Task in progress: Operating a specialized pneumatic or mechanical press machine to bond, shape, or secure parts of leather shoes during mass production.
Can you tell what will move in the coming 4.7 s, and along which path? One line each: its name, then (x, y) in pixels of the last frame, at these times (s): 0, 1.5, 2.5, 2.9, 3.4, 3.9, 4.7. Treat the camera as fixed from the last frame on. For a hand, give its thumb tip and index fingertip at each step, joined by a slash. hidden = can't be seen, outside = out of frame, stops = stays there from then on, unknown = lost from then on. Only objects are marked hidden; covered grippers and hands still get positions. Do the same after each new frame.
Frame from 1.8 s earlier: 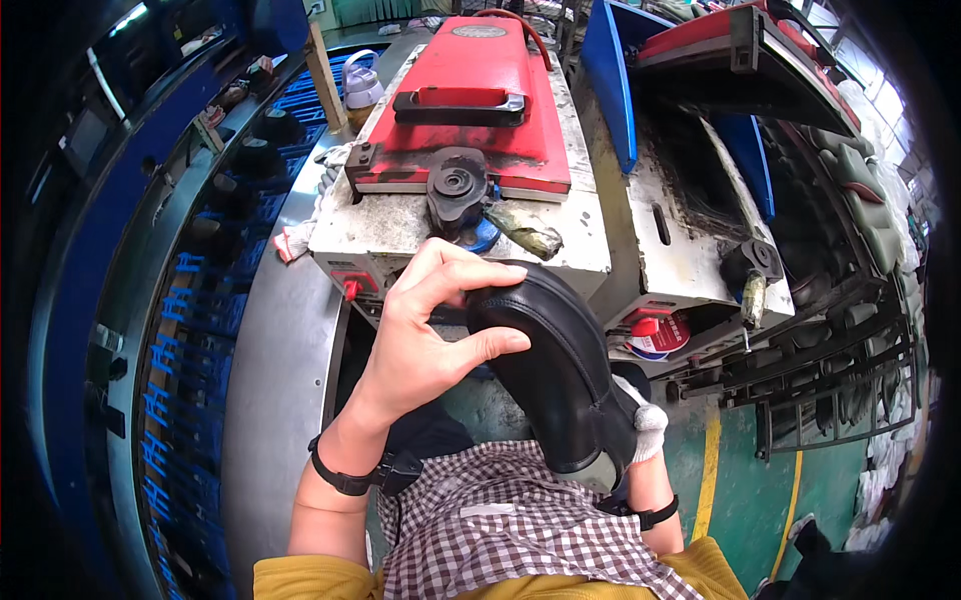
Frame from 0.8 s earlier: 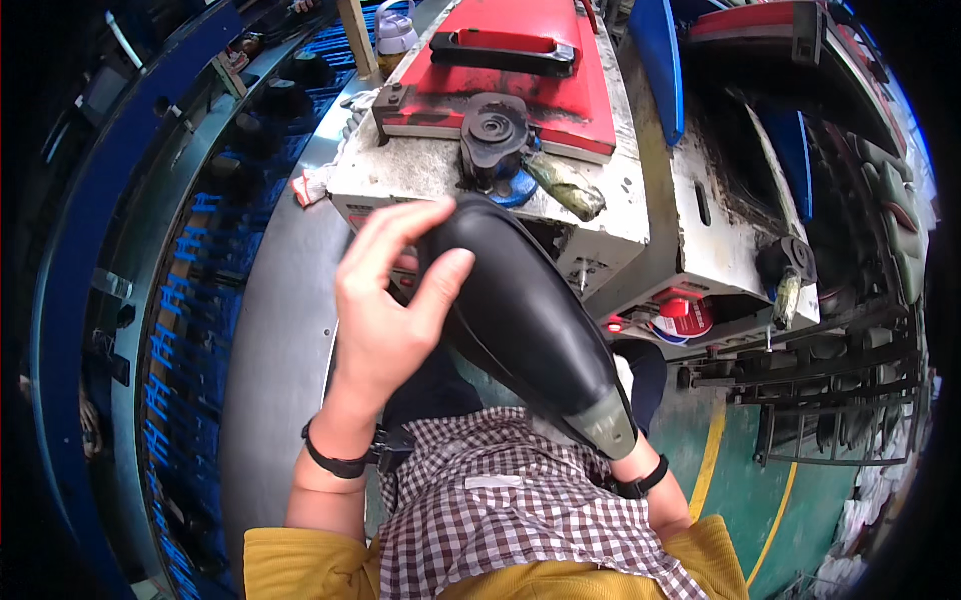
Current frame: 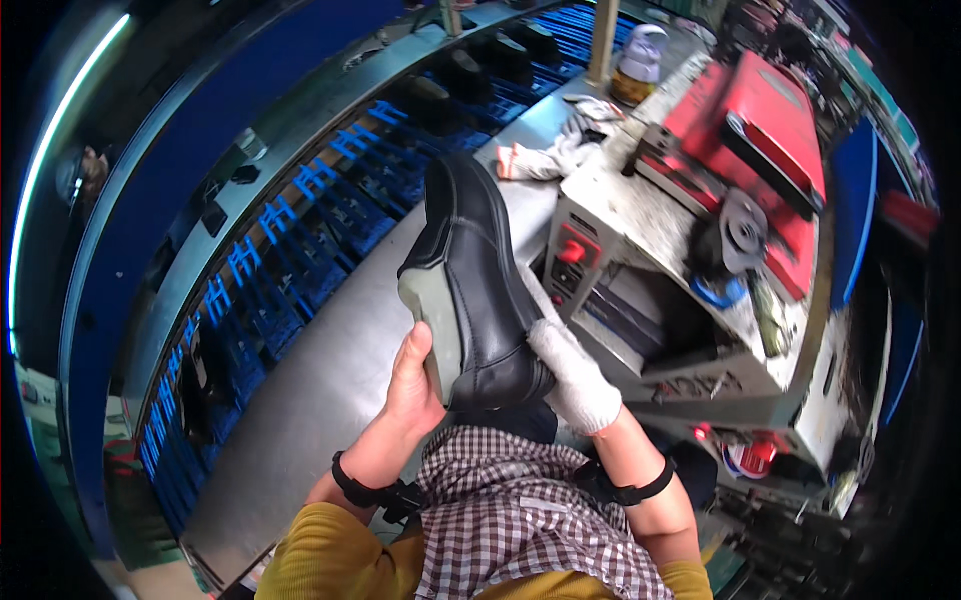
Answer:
black leather shoe on last: (473, 292) (383, 142) hidden hidden hidden hidden hidden
black leather shoe on last: hidden (280, 228) (813, 381) (896, 371) (878, 317) (880, 320) hidden
red press lid with black handle: (908, 225) (908, 225) (908, 225) (908, 225) hidden hidden (903, 344)
left hand: (416, 320)/(457, 297) (295, 195)/(264, 232) (779, 408)/(725, 197) unknown
right hand: (529, 323)/(519, 270) (587, 360)/(580, 350) (830, 489)/(810, 359) (916, 378)/(904, 358) (869, 332)/(883, 313) (870, 332)/(880, 317) (811, 481)/(830, 467)

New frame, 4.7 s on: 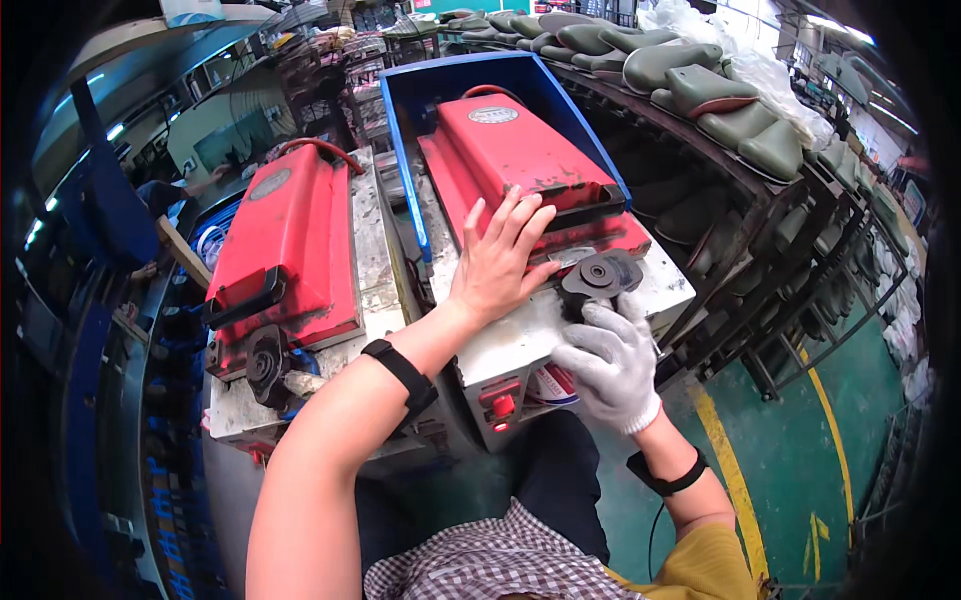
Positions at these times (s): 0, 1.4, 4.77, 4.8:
red press lid with black handle: (285, 247) (277, 246) (275, 265) (277, 262)
red press lid with black handle: (526, 168) (506, 171) stops
left hand: (553, 266)/(550, 207) (259, 307)/(252, 297) (266, 298)/(256, 292) (266, 299)/(255, 293)
right hand: (578, 365)/(565, 345) (576, 228)/(574, 199) (588, 216)/(579, 183) (572, 222)/(561, 189)

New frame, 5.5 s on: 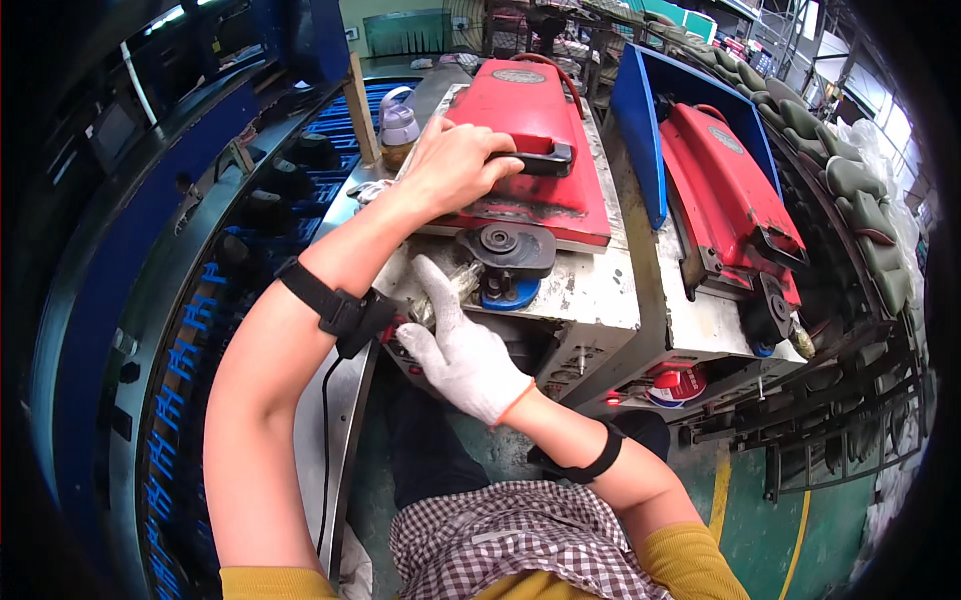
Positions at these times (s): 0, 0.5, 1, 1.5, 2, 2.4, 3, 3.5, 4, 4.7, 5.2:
black leather shoe on last: hidden (501, 144) (546, 135) (503, 375) (398, 436) (171, 428) (221, 301) (214, 290) (198, 303) stops
black leather shoe on last: hidden hidden hidden hidden hidden hidden hidden hidden hidden (194, 445) (204, 419)
red press lid with black handle: (518, 142) (533, 40) (527, 18) stops
left hand: (516, 166)/(507, 157) (526, 10)/outside (401, 100)/(382, 62) (448, 339)/(371, 235) (402, 393)/(361, 334) (279, 403)/(326, 378) (220, 277)/(218, 296) (257, 297)/(228, 300) (348, 441)/(320, 388) (165, 431)/(166, 470) (183, 431)/(190, 420)
right hand: (412, 330)/(431, 261) (501, 170)/(518, 133) (588, 111)/(561, 122) (668, 387)/(604, 344) (597, 395)/(537, 372) (397, 396)/(366, 353) (491, 394)/(488, 376) (504, 395)/(497, 361) (455, 310)/(446, 270) (456, 302)/(452, 262) (464, 295)/(457, 261)

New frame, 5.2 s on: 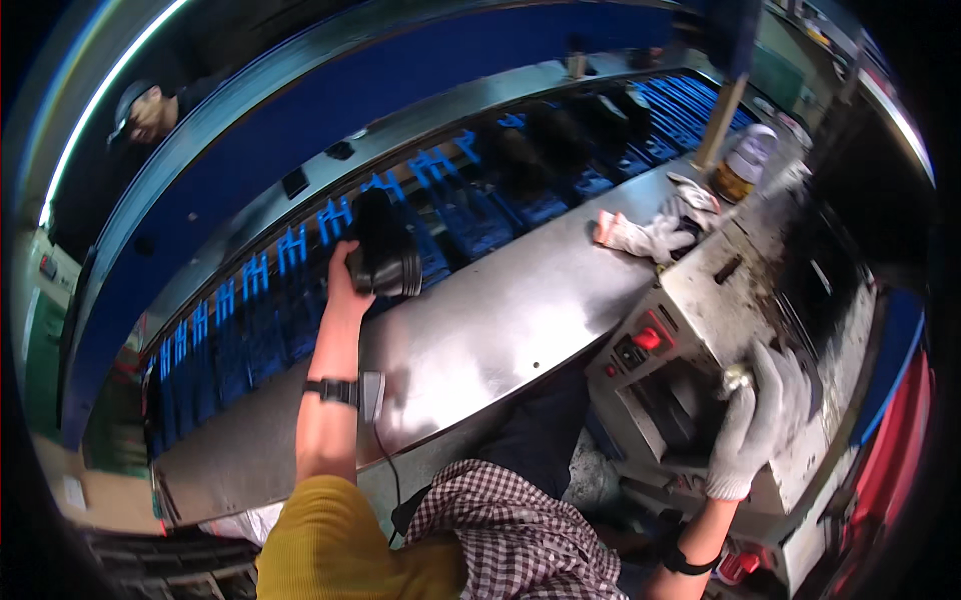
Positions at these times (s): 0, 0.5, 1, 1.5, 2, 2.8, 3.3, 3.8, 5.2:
black leather shoe on last: (383, 247) (747, 298) (830, 273) (817, 273) hidden hidden hidden hidden hidden
red press lid with black handle: (878, 172) (878, 172) (878, 172) (901, 199) (837, 254) (814, 262) stops
left hand: (353, 241)/(369, 238) (697, 237)/(737, 248) (895, 185)/(871, 83) unknown
right hand: (746, 381)/(760, 348) (799, 362)/(800, 284) (845, 255)/(857, 250) (803, 256)/(824, 256) (711, 464)/(684, 426) (759, 406)/(737, 353) (803, 482)/(827, 464) (786, 409)/(798, 392) (790, 411)/(799, 398)

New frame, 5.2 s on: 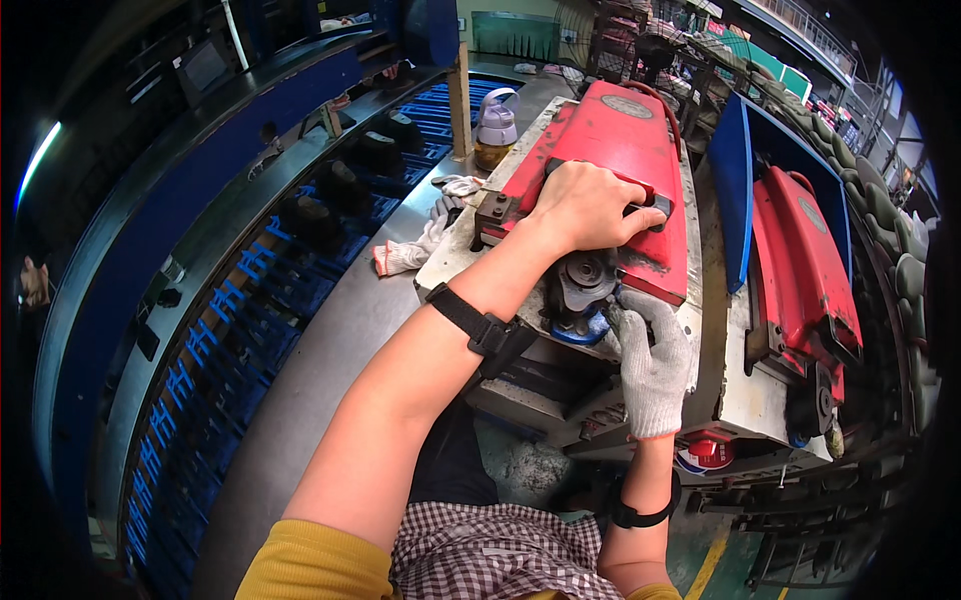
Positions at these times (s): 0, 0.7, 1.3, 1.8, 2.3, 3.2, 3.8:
black cam latch with taped handle: (590, 285) (591, 285) (592, 285) (594, 285) (599, 288) (610, 293) (610, 293)

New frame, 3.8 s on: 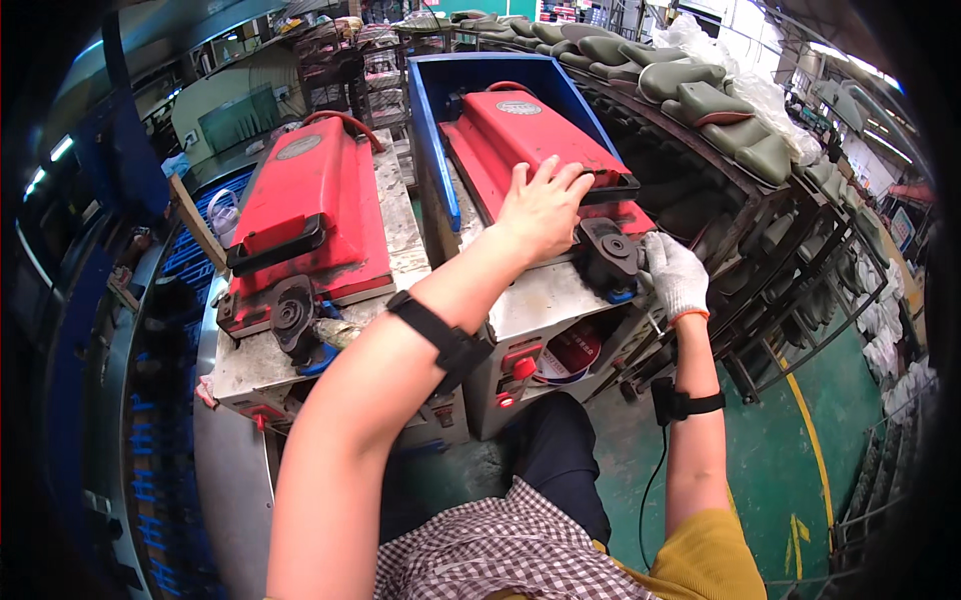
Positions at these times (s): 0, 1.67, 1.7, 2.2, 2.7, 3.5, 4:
black leather shoe on last: hidden hidden hidden (535, 272) (447, 433) (456, 462) (420, 469)
red press lid with black handle: (533, 153) (576, 19) (532, 52) stops
left hand: (571, 218)/(587, 174) (577, 79)/outside (578, 97)/outside (396, 266)/(364, 217) (365, 409)/(342, 348) (408, 455)/(385, 403) (371, 449)/(327, 408)
right hand: (651, 237)/(651, 238) (541, 175)/(558, 149) (547, 164)/(563, 145) (642, 293)/(599, 261) (544, 456)/(499, 426) (527, 470)/(487, 473) (509, 479)/(472, 458)

